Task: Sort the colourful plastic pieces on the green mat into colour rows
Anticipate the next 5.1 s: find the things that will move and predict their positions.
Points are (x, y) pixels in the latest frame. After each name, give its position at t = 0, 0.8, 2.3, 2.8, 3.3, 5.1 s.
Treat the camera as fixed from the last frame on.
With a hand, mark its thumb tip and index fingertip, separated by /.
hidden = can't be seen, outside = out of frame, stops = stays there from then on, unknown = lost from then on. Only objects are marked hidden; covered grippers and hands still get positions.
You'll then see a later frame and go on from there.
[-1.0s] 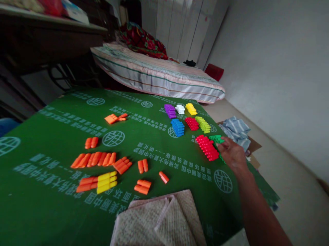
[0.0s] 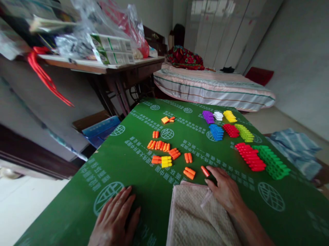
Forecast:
yellow three-tube plastic piece: (167, 161) (167, 161) hidden (164, 164) (179, 164) (231, 118)
right hand: (210, 178)/(205, 168) (210, 177)/(204, 171) (163, 166)/(159, 162) (165, 163)/(162, 165) (182, 169)/(179, 167) (229, 114)/(232, 111)

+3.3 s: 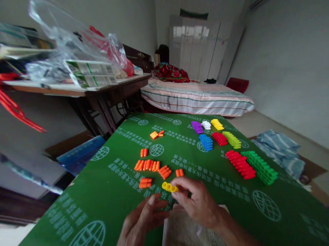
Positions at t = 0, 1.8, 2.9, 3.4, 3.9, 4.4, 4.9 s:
yellow three-tube plastic piece: (170, 187) (219, 125) stops
left hand: (154, 196)/(161, 197) (178, 147)/(176, 139) (179, 147)/(176, 140) (176, 141)/(173, 141) (139, 175)/(137, 169) (129, 192)/(128, 187) (130, 164)/(127, 160)
right hand: (174, 195)/(170, 192) (217, 123)/(219, 120) (220, 118)/(222, 119) (215, 135)/(214, 135) (203, 183)/(198, 181) (193, 192)/(187, 187) (165, 190)/(161, 179)

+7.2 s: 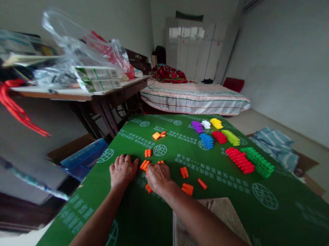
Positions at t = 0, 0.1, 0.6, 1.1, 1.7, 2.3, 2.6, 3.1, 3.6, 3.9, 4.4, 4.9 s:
orange two-tube plastic piece: (148, 169) (147, 169) (179, 165) (208, 161) (214, 161) (216, 156) (216, 156) (216, 158) (218, 159) (217, 156) stops
orange single-tube plastic piece: (163, 133) (163, 133) (163, 133) (163, 133) (163, 133) (163, 133) (163, 133) (163, 133) (163, 133) (163, 133) (171, 146) (181, 163)
orange single-tube plastic piece: (163, 136) (163, 136) (163, 136) (163, 136) (163, 136) (163, 136) (163, 136) (163, 136) (163, 136) (163, 136) (161, 138) (175, 144)
right hand: (148, 174)/(150, 172) (148, 174)/(149, 170) (145, 176)/(145, 171) (211, 165)/(207, 162) (217, 165)/(212, 159) (224, 159)/(215, 152) (220, 160)/(215, 152) (218, 161)/(216, 155) (219, 160)/(218, 153) (190, 152)/(189, 145) (160, 140)/(160, 138) (183, 165)/(179, 163)

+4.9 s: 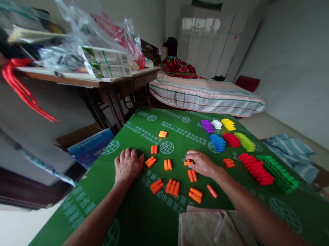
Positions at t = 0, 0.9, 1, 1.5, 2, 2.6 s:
orange single-tube plastic piece: (182, 142) (223, 165) (231, 167) (235, 170) (233, 165) (235, 166)
right hand: (190, 166)/(186, 163) (226, 168)/(217, 160) (236, 172)/(225, 166) (231, 170)/(232, 166) (231, 166)/(237, 152) (220, 169)/(216, 164)

